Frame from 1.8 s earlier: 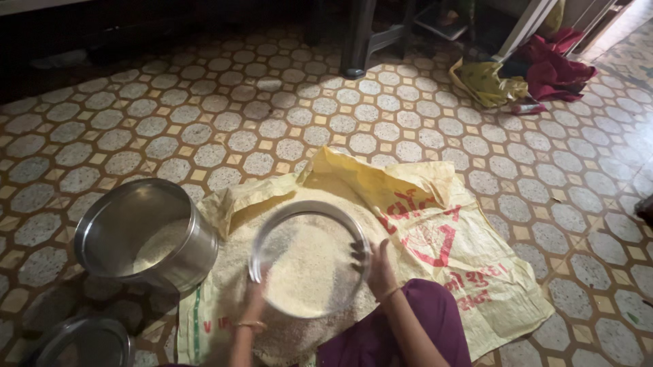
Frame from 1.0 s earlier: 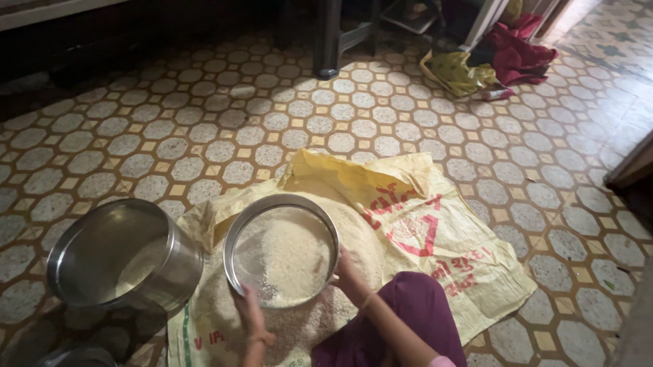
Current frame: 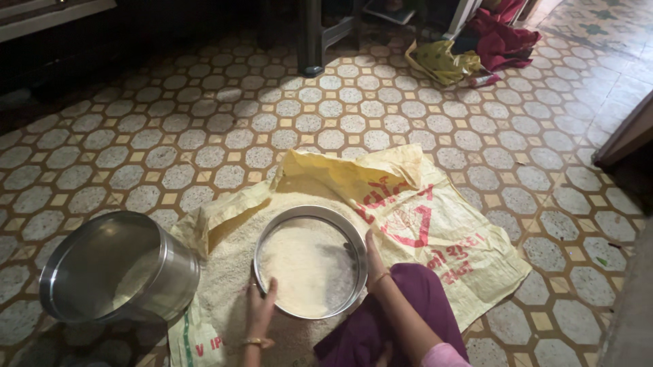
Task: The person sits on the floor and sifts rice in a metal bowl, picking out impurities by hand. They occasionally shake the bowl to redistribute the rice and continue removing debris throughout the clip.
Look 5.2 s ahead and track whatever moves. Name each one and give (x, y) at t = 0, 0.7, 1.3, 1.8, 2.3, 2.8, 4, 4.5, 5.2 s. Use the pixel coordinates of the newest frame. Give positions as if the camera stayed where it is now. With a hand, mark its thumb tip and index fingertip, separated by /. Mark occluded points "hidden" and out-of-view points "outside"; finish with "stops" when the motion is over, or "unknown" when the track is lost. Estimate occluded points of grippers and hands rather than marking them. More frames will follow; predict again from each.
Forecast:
round metal sieve with rice: (310, 262) (286, 269) (330, 305) stops
left hand: (263, 279)/(248, 270) (235, 278)/(240, 274) (278, 284)/(276, 264) (251, 281)/(273, 262) stops
right hand: (368, 232)/(342, 240) (368, 245)/(340, 250) (385, 263)/(379, 257) (299, 353)/(288, 341) (293, 333)/(282, 328) (331, 280)/(331, 277) (339, 281)/(338, 277) (333, 279)/(335, 277) (332, 276)/(332, 273)

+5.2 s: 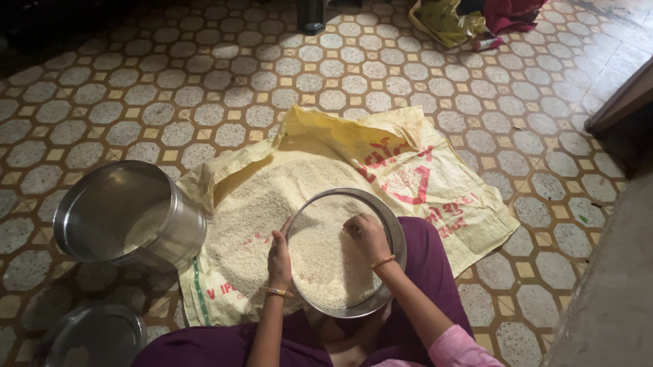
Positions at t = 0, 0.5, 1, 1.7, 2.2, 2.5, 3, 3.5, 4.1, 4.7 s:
right hand: (348, 229)/(348, 226) (343, 231)/(346, 230) (349, 231)/(351, 226) (345, 230)/(342, 227) (338, 229)/(337, 227) (337, 228)/(334, 226) (338, 229)/(338, 226) (344, 226)/(345, 223) (338, 225)/(343, 222) (439, 155)/(436, 150)

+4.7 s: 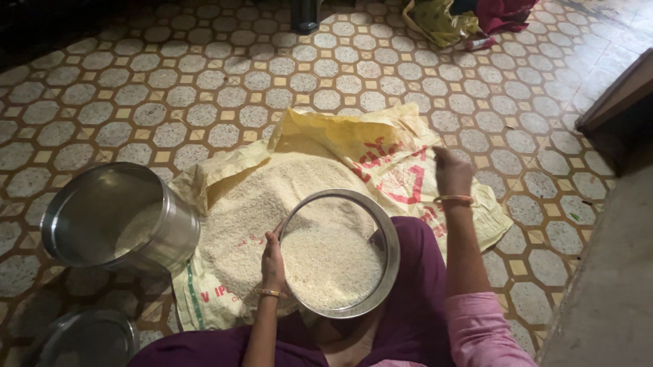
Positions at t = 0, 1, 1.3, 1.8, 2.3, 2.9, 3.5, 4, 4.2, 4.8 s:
right hand: (435, 154)/(432, 149) (334, 217)/(326, 206) (353, 218)/(347, 209) (321, 248)/(312, 237) (334, 242)/(326, 232) (352, 227)/(345, 210) (327, 238)/(315, 221) (318, 259)/(303, 247) (305, 256)/(290, 248) (320, 257)/(309, 252)

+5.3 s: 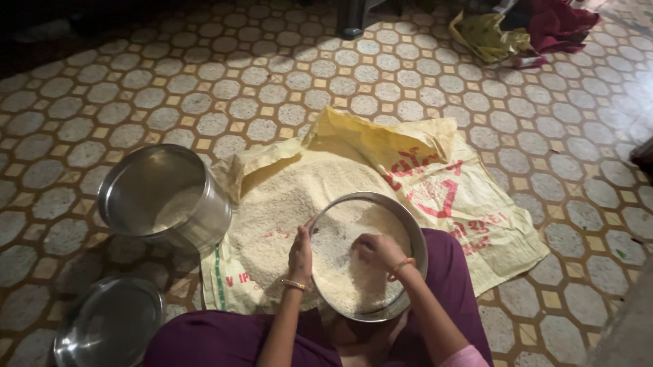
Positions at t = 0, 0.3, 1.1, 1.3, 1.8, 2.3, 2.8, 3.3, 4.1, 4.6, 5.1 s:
right hand: (355, 249)/(350, 247) (324, 267)/(319, 264) (323, 267)/(314, 265) (319, 252)/(313, 249) (357, 235)/(350, 227) (356, 228)/(350, 217) (327, 276)/(317, 276) (373, 224)/(367, 214) (363, 235)/(359, 230) stops

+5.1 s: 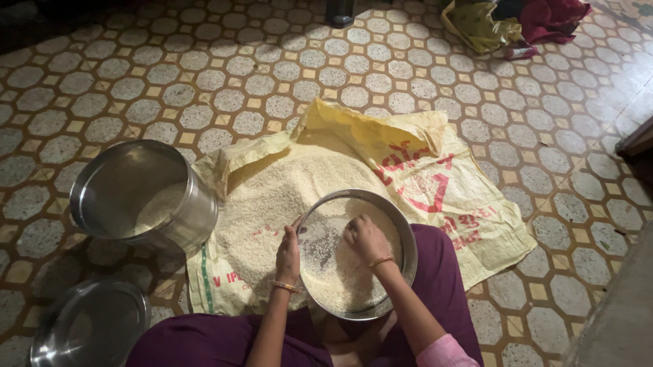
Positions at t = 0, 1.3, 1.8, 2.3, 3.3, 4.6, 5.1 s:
right hand: (348, 232)/(352, 229) (341, 242)/(334, 245) (314, 245)/(306, 235) (335, 249)/(327, 243) (321, 279)/(310, 280) (321, 268)/(313, 266) (337, 237)/(329, 220)

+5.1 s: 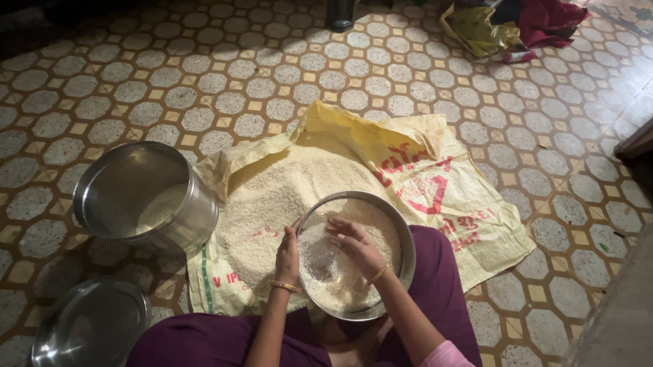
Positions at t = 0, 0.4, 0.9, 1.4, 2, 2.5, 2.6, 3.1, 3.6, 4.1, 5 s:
right hand: (337, 237)/(329, 221) (323, 280)/(319, 285) (327, 249)/(321, 244) (321, 262)/(315, 259) (318, 282)/(324, 289) (327, 246)/(322, 243) (321, 260)/(321, 266) (338, 294)/(342, 297) (332, 250)/(326, 246) (319, 271)/(311, 262) (335, 250)/(337, 260)

